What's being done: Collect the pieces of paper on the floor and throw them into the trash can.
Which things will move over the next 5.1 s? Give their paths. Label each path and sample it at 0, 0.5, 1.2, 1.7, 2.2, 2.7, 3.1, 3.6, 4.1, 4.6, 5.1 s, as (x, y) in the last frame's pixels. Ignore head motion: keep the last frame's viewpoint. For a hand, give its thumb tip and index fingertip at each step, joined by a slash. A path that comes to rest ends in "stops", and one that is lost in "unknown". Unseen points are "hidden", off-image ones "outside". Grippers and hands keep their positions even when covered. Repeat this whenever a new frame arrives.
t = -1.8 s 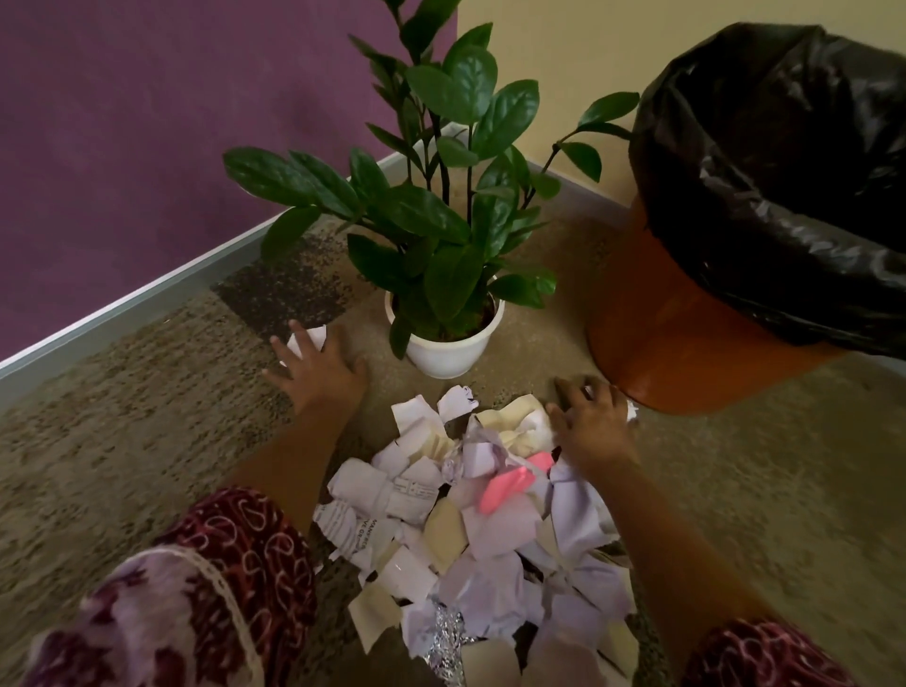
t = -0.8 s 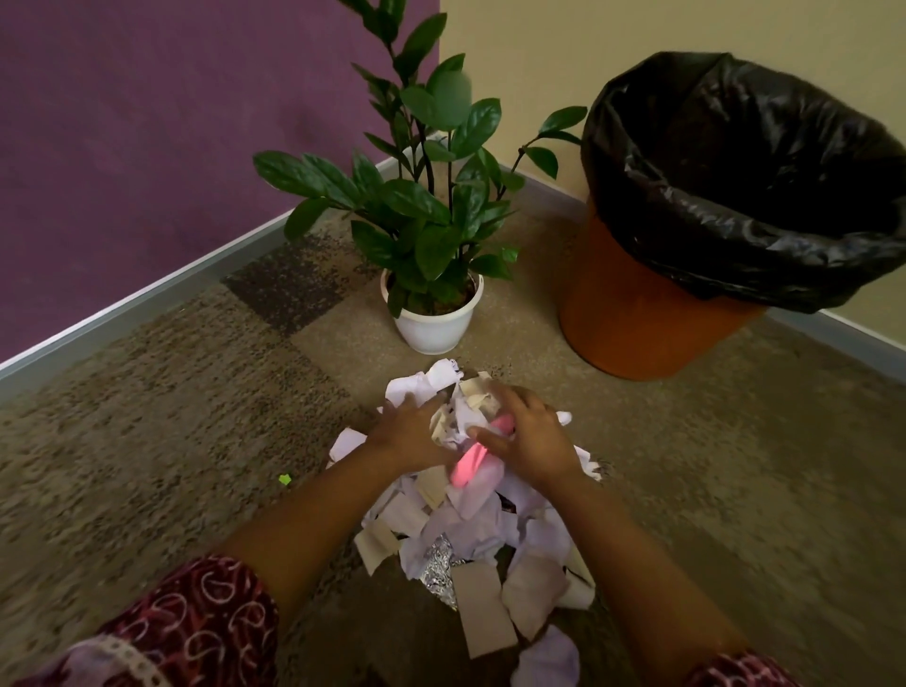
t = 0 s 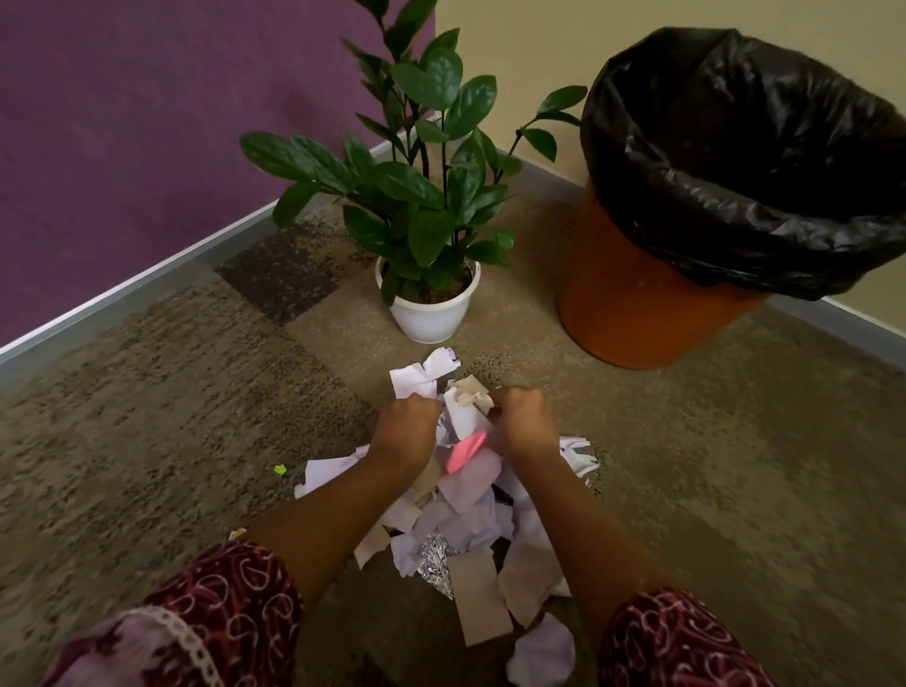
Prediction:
pile of torn paper scraps: (460, 503) (498, 489) (498, 489) (498, 489) (498, 489) (498, 489) (498, 489) (471, 508) (472, 505) (477, 512) (483, 508)
handful of white paper scraps: (416, 421) (438, 373) (599, 181) (698, 45) (701, 156) hidden hidden hidden hidden hidden hidden
handful of cream and white paper scraps: (488, 401) (510, 348) (717, 73) (741, 191) hidden hidden hidden hidden hidden hidden hidden
handful of pink and white paper scraps: hidden hidden hidden hidden hidden hidden hidden (471, 441) (471, 447) (467, 452) (507, 374)
handful of paper scraps with wrapper: hidden hidden hidden hidden hidden hidden hidden hidden (516, 459) (530, 453) (587, 321)
left hand: (432, 408)/(435, 402) (444, 376)/(451, 370) (591, 166)/(593, 181) outside (747, 117)/(691, 88) (697, 101)/(695, 95) (636, 116)/(643, 108) (493, 458)/(483, 383) (483, 480)/(485, 422) (454, 435)/(460, 431) (498, 371)/(491, 361)
right hand: (498, 409)/(491, 404) (544, 362)/(525, 336) (793, 73)/(789, 41) (749, 152)/(782, 99) (819, 114)/(808, 98) (785, 91)/(759, 79) (745, 113)/(730, 77) (506, 410)/(534, 383) (499, 486)/(498, 433) (540, 453)/(526, 438) (612, 320)/(590, 295)

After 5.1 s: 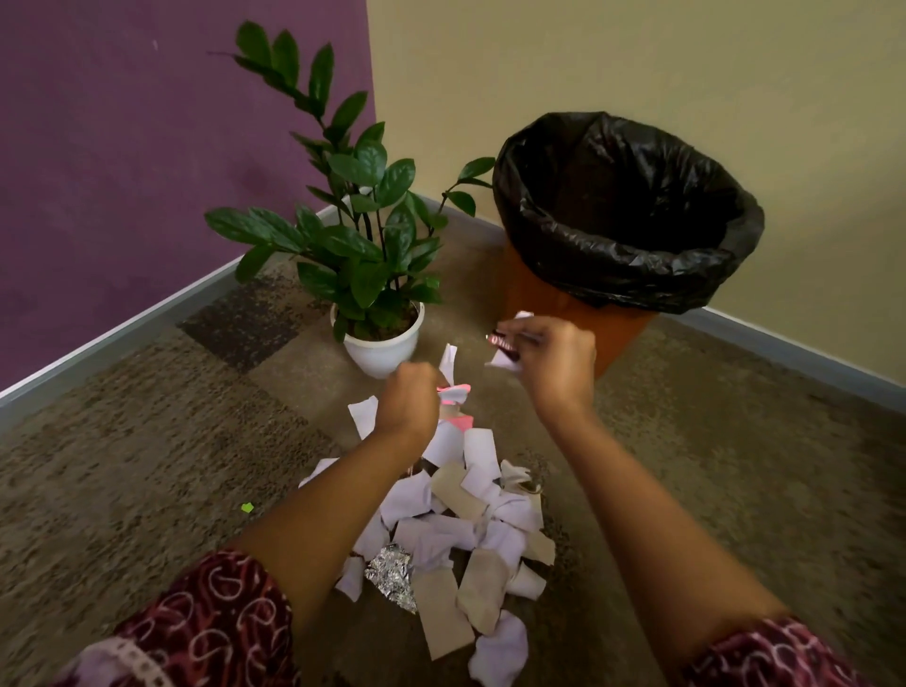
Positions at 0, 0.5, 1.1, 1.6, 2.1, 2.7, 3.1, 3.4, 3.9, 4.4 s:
handful of pink and white paper scraps: (450, 397) (496, 267) (590, 141) hidden hidden hidden hidden hidden hidden hidden
handful of paper scraps with wrapper: (507, 344) (605, 150) (631, 202) hidden hidden hidden hidden hidden hidden hidden
handful of white paper scraps: hidden hidden hidden hidden hidden (379, 415) (384, 404) (400, 435) (405, 440) (474, 327)
handful of lilac paper scraps: hidden hidden hidden hidden hidden (428, 434) (426, 440) (444, 436) (467, 409) (533, 234)
left hand: (442, 395)/(436, 387) (494, 254)/(486, 239) (595, 135)/(569, 109) (625, 191)/(610, 157) (476, 307)/(472, 304) (401, 432)/(375, 386) (403, 461)/(405, 386) (394, 439)/(396, 424) (386, 422)/(391, 421) (459, 317)/(461, 307)
right hand: (526, 342)/(507, 323) (631, 130)/(618, 111) (638, 193)/(639, 170) (670, 157)/(658, 163) (522, 256)/(514, 231) (415, 464)/(431, 394) (430, 455)/(419, 410) (453, 431)/(444, 430) (482, 412)/(461, 397) (533, 232)/(519, 204)

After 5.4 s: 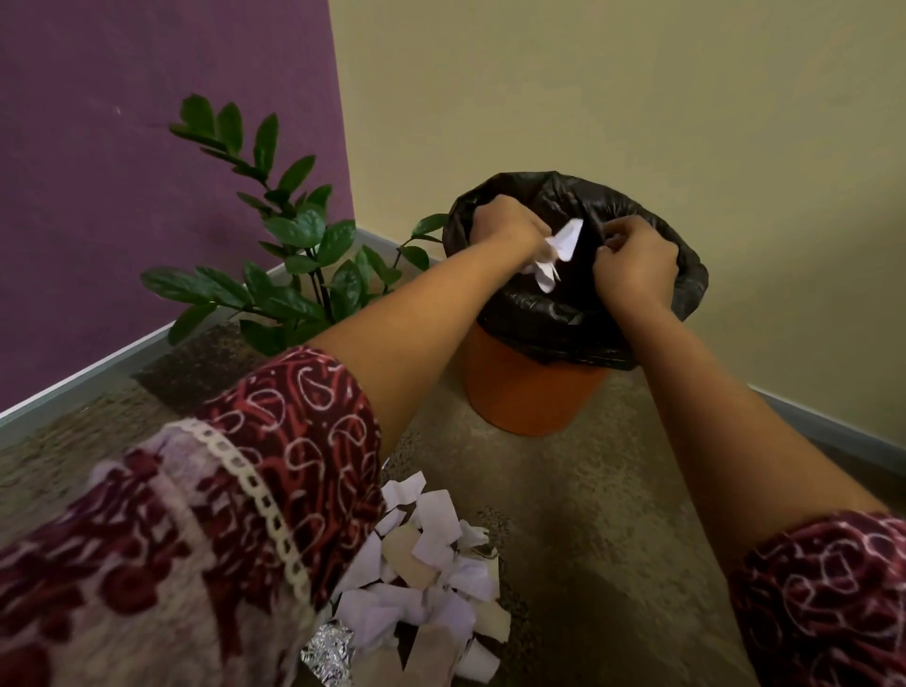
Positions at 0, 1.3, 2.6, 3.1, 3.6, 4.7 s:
pile of torn paper scraps: (418, 588) (364, 594) (375, 617) stops
handful of white paper scraps: hidden (269, 549) (367, 486) (421, 350) (474, 207) hidden
handful of beige paper scraps: hidden (423, 537) (420, 466) (478, 306) (565, 232) hidden
left hand: (557, 254)/(544, 237) (302, 525)/(238, 536) (337, 489)/(349, 483) (401, 354)/(411, 351) (458, 217)/(464, 209) (435, 285)/(445, 273)
right hand: (614, 247)/(611, 225) (414, 533)/(464, 522) (440, 469)/(430, 461) (493, 305)/(494, 293) (595, 235)/(588, 224) (517, 281)/(503, 261)

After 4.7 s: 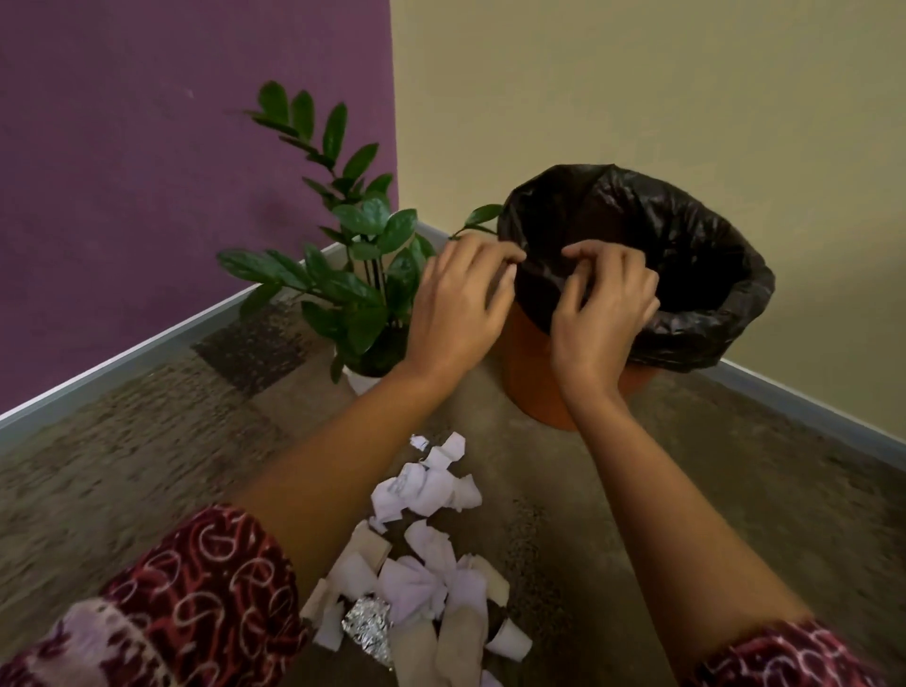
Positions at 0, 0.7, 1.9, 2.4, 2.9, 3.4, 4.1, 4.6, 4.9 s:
pile of torn paper scraps: (422, 574) (412, 583) (438, 497) (443, 506) (444, 502) (440, 496) (449, 546) stops
crumpled aluminium foil: (368, 628) (368, 628) (403, 528) (405, 526) (405, 526) (416, 511) hidden hidden hidden
handful of white paper scraps: hidden hidden hidden hidden hidden hidden (441, 494) (412, 471) (414, 472)
handful of white paper scraps: hidden hidden hidden hidden hidden hidden (482, 484) (452, 437) (439, 441)
left hand: (499, 276)/(508, 265) (389, 544)/(324, 504) (386, 488)/(389, 481) (386, 490)/(389, 487) (393, 484)/(384, 466) (424, 537)/(434, 457) (416, 478)/(426, 470) (373, 460)/(378, 444) (383, 466)/(388, 451)
right hand: (580, 276)/(567, 255) (471, 528)/(517, 531) (420, 598)/(408, 564) outside (523, 492)/(550, 498) (429, 539)/(448, 464) (501, 490)/(488, 461) (433, 495)/(434, 434) (449, 482)/(431, 451)

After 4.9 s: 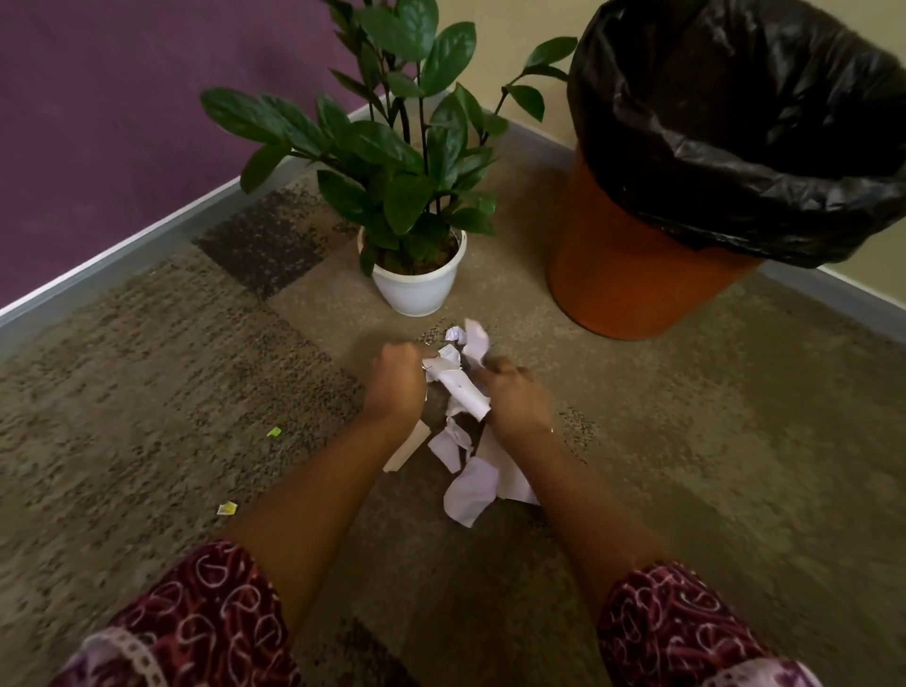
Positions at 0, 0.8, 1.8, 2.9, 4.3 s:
handful of white paper scraps: (450, 382) (484, 312) (736, 58) hidden hidden
handful of white paper scraps: (478, 350) (573, 239) (759, 150) hidden hidden
handful of beige paper scraps: hidden (569, 445) (569, 445) hidden (485, 409)
left hand: (417, 377)/(421, 360) (460, 294)/(467, 282) (739, 67)/(719, 58) (433, 374)/(402, 354) (322, 401)/(275, 381)
right hand: (490, 394)/(469, 361) (592, 293)/(566, 257) (849, 102)/(800, 88) (567, 376)/(591, 372) (507, 349)/(526, 329)

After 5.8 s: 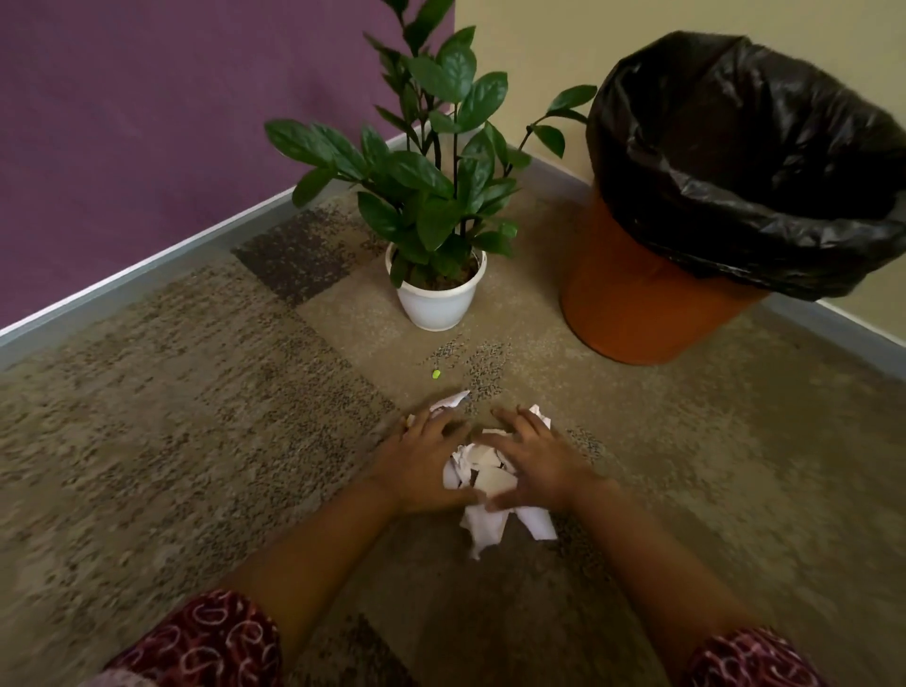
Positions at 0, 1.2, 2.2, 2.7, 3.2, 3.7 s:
pile of torn paper scraps: (486, 475) (493, 492) stops
handful of white and cream paper scraps: (446, 422) (484, 377) (721, 95) hidden hidden hidden
handful of beige paper scraps: (498, 450) (567, 371) hidden hidden hidden hidden
left hand: (481, 490)/(469, 417) (476, 389)/(475, 370) (746, 117)/(694, 87) (642, 130)/(639, 110) (465, 389)/(438, 347) (471, 427)/(469, 395)
right hand: (486, 506)/(474, 433) (556, 355)/(547, 340) (752, 117)/(770, 100) (774, 119)/(769, 86) (516, 404)/(549, 393) (501, 465)/(514, 443)

